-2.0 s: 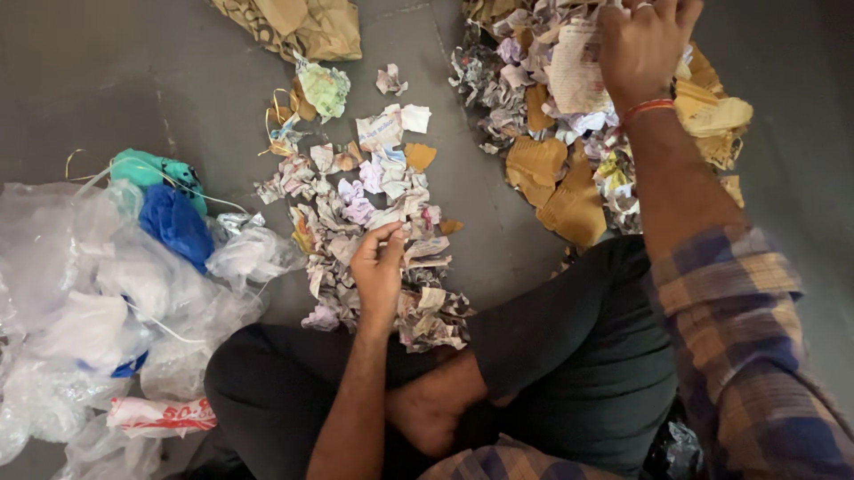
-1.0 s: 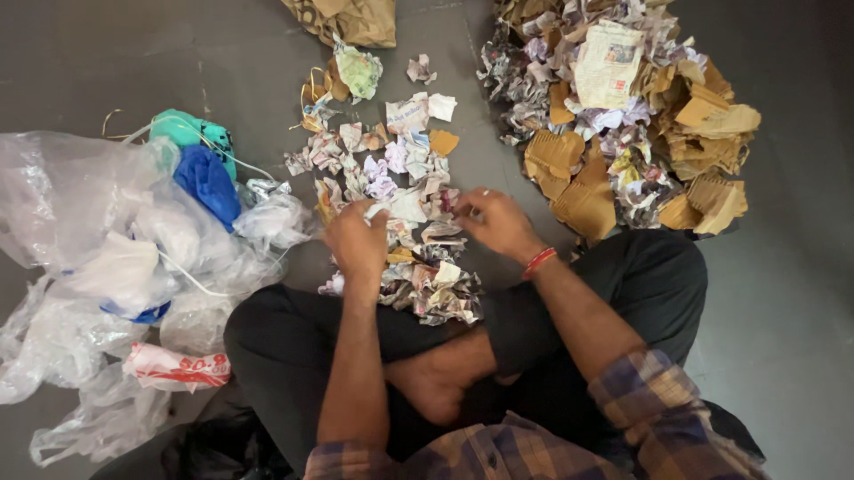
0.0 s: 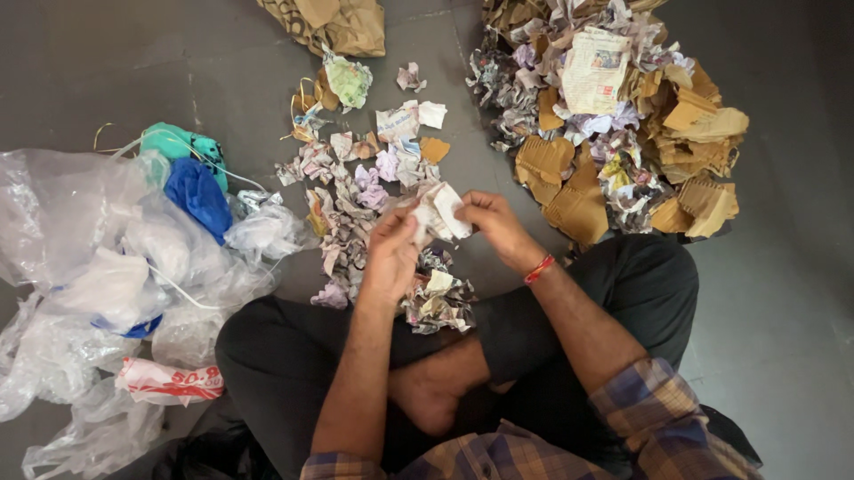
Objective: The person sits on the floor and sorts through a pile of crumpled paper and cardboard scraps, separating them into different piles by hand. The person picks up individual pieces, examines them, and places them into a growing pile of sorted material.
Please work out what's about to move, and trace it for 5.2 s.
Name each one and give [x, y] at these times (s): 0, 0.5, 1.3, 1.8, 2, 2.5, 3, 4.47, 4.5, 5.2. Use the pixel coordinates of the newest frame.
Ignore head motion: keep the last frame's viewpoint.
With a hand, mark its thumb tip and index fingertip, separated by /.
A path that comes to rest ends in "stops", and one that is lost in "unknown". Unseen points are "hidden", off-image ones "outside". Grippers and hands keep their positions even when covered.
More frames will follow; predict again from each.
crumpled white paper: [438, 213] [423, 215] [684, 78] [693, 73] stops
crumpled lilac paper ball: [330, 295] [330, 295] [330, 295] [330, 295] [349, 289] [389, 277] [382, 271] [519, 189] [520, 191] [519, 198]
cream newspaper scrap: [439, 283] [439, 283] [439, 283] [439, 283] [439, 283] [440, 269] [457, 241] [465, 244] stops
newspaper scrap with orange print: hidden hidden hidden hidden hidden [424, 260] [432, 238] hidden hidden [446, 241]
left hand: [411, 219]/[417, 213] [422, 221]/[404, 206] [419, 219]/[417, 211] [371, 235]/[343, 217] [360, 233]/[315, 224] [388, 232]/[374, 233] [378, 220]/[342, 216] [445, 229]/[441, 213] [441, 226]/[439, 212] [421, 270]/[400, 264]
right hand: [458, 212]/[455, 219] [435, 233]/[431, 202] [681, 93]/[703, 83] [590, 109]/[621, 84] [492, 191]/[501, 170] [433, 296]/[453, 235] [455, 260]/[477, 205] [516, 192]/[522, 181] [523, 190]/[527, 179] [508, 203]/[514, 179]

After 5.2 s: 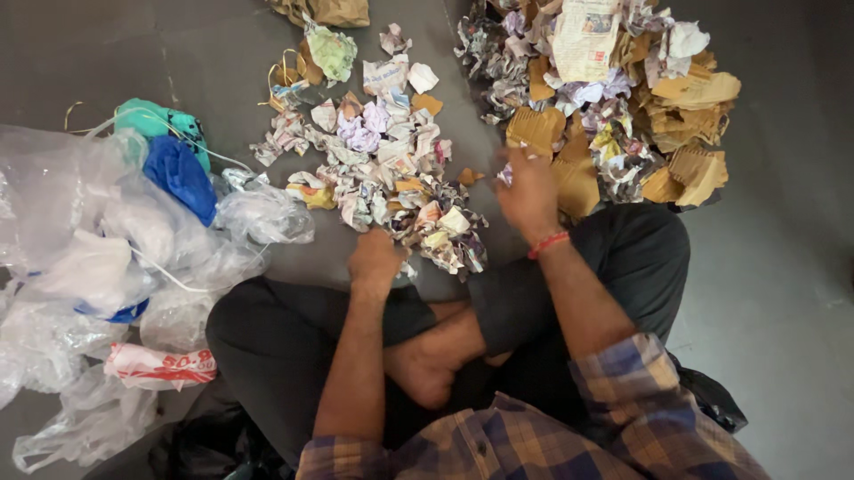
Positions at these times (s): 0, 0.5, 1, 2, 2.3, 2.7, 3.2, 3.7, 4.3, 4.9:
cream newspaper scrap: [454, 221] [439, 228] [450, 225] [437, 203] [447, 204] [572, 112] [569, 112] hidden hidden hidden
left hand: [408, 250]/[387, 245] [417, 233]/[405, 227] [438, 221]/[438, 201] [418, 206]/[413, 195] [444, 219]/[450, 203] [430, 211]/[431, 203] [424, 213]/[424, 203] [367, 207]/[361, 204] [426, 228]/[418, 223] [422, 212]/[418, 199]
right hand: [495, 180]/[501, 155] [461, 256]/[455, 240] [460, 229]/[449, 206] [436, 220]/[443, 191] [444, 210]/[442, 188] [566, 113]/[568, 111] [569, 114]/[571, 107] [527, 149]/[528, 134] [453, 225]/[458, 195] [445, 213]/[427, 195]

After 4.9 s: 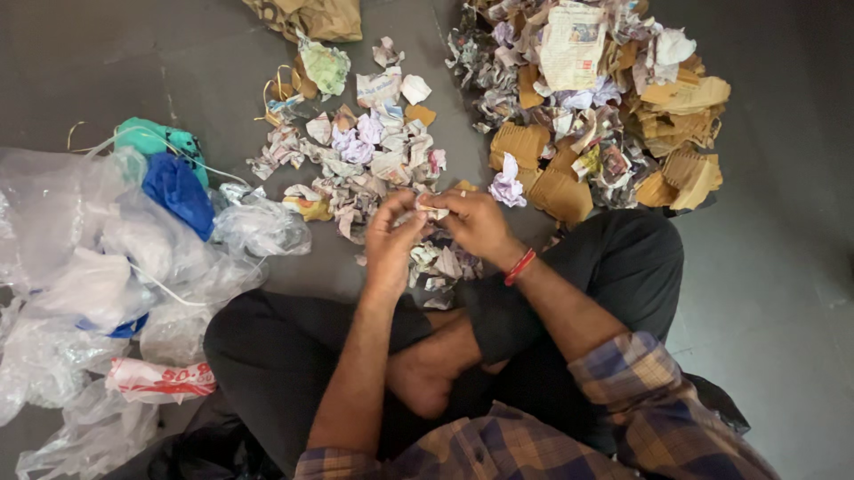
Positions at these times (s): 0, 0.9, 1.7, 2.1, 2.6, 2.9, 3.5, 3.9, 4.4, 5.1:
newspaper scrap with orange print: [431, 208] [598, 106] hidden hidden hidden hidden hidden hidden hidden hidden
dark crumpled newspaper scrap: [442, 206] [442, 206] [442, 206] [438, 208] [424, 206] [414, 207] [423, 210] [486, 116] [657, 8] [633, 35]
left hand: [418, 217]/[414, 205] [417, 215]/[420, 206] [401, 209]/[403, 207] [406, 210]/[406, 208] [433, 221]/[426, 206] [424, 217]/[416, 205] [407, 213]/[403, 206] [403, 211]/[403, 188] [405, 214]/[407, 198] [396, 207]/[399, 199]
right hand: [442, 218]/[423, 200] [602, 105]/[629, 95] [450, 218]/[451, 182] [452, 220]/[450, 199] [445, 222]/[437, 193] [437, 243]/[418, 198] [431, 235]/[425, 198] [510, 125]/[514, 127] [598, 59]/[619, 33] [502, 188]/[497, 169]

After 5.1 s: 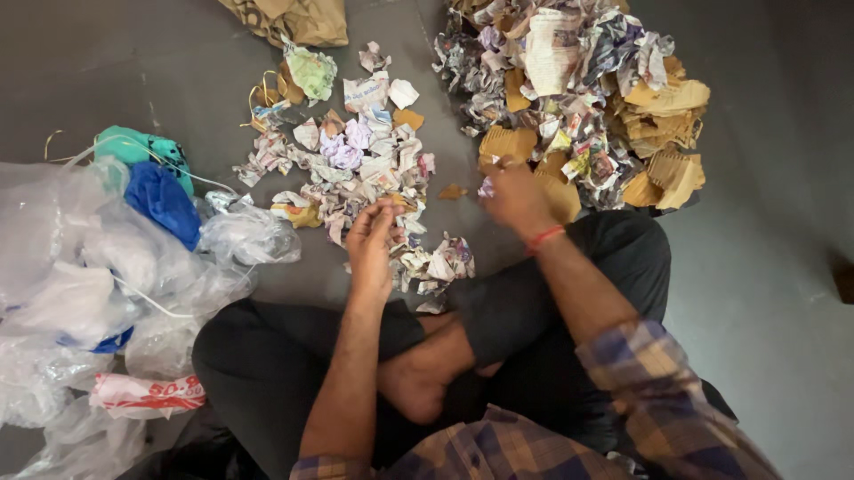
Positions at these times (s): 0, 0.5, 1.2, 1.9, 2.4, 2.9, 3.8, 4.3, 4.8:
crumpled lilac paper ball: [487, 188] [460, 196] [422, 214] [399, 209] [433, 208] [488, 157] [476, 177] stops
newspaper scrap with purple print: [454, 256] [454, 256] [454, 256] [454, 256] [454, 256] [454, 256] [427, 234] [411, 225] [411, 213]
left hand: [387, 211]/[390, 203] [421, 226]/[409, 198] [405, 217]/[407, 216] [390, 211]/[387, 205] [430, 223]/[425, 204] [380, 213]/[380, 204] [408, 223]/[400, 218] [404, 221]/[400, 211] [406, 221]/[400, 208]
right hand: [491, 190]/[486, 173] [462, 198]/[461, 183] [424, 236]/[413, 206] [479, 214]/[477, 191] [441, 226]/[425, 193] [490, 178]/[513, 133] [433, 238]/[429, 226] [421, 232]/[405, 206] [409, 240]/[407, 193]

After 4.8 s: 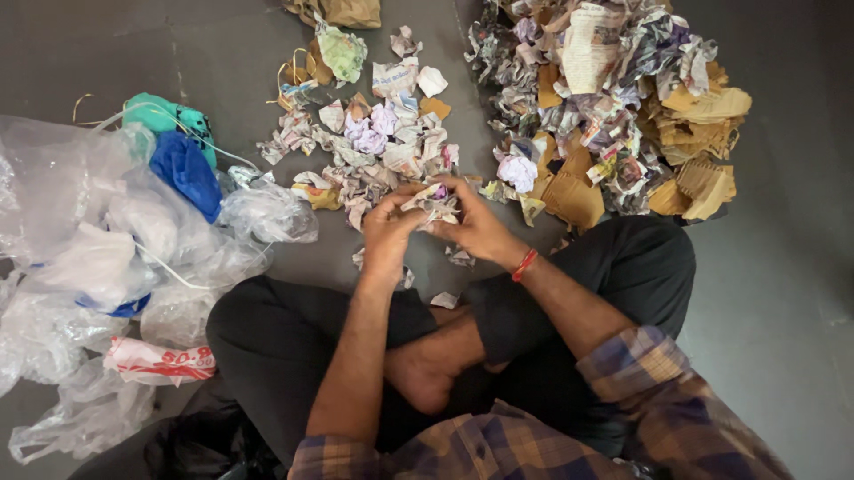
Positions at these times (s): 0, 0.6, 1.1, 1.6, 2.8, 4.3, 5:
newspaper scrap with purple print: [434, 203] [426, 203] [552, 124] [543, 124] hidden hidden hidden
newspaper scrap with yellow print: [459, 255] [459, 255] [459, 255] [458, 255] [450, 252] [415, 250] [434, 203]
left hand: [424, 211]/[420, 198] [425, 214]/[412, 183] [467, 249]/[463, 223] [454, 258]/[451, 249] [441, 249]/[442, 246] [404, 241]/[404, 234] [432, 203]/[431, 196]
right hand: [426, 231]/[428, 183] [443, 221]/[426, 199] [545, 138]/[545, 116] [519, 154]/[524, 124] [481, 164]/[487, 145] [493, 185]/[484, 172] [445, 220]/[434, 197]

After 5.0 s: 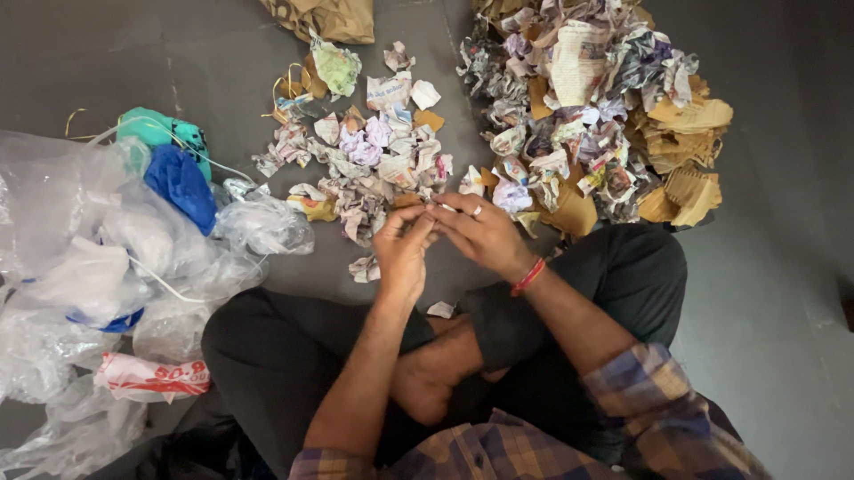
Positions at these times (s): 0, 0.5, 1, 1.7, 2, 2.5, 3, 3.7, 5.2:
newspaper scrap with yellow print: [434, 213] [516, 158] [564, 132] hidden hidden hidden hidden hidden hidden
small white newspaper scrap: hidden [412, 271] [436, 243] [438, 229] [422, 224] [502, 138] [531, 138] hidden hidden
small crumpled newspaper scrap: [364, 269] [364, 269] [364, 269] [364, 269] [364, 269] [378, 275] [388, 280] [434, 218] hidden
left hand: [430, 212]/[429, 206] [406, 272]/[400, 261] [430, 243]/[424, 244] [426, 224]/[433, 219] [415, 219]/[409, 213] [389, 246]/[363, 231] [376, 269]/[365, 262] [426, 226]/[423, 211] [383, 218]/[341, 196]
right hand: [443, 230]/[433, 207] [503, 170]/[513, 145] [554, 138]/[568, 118] [454, 224]/[438, 215] [435, 226]/[428, 203] [513, 158]/[510, 145] [530, 158]/[527, 137] [438, 220]/[435, 210] [457, 196]/[453, 170]

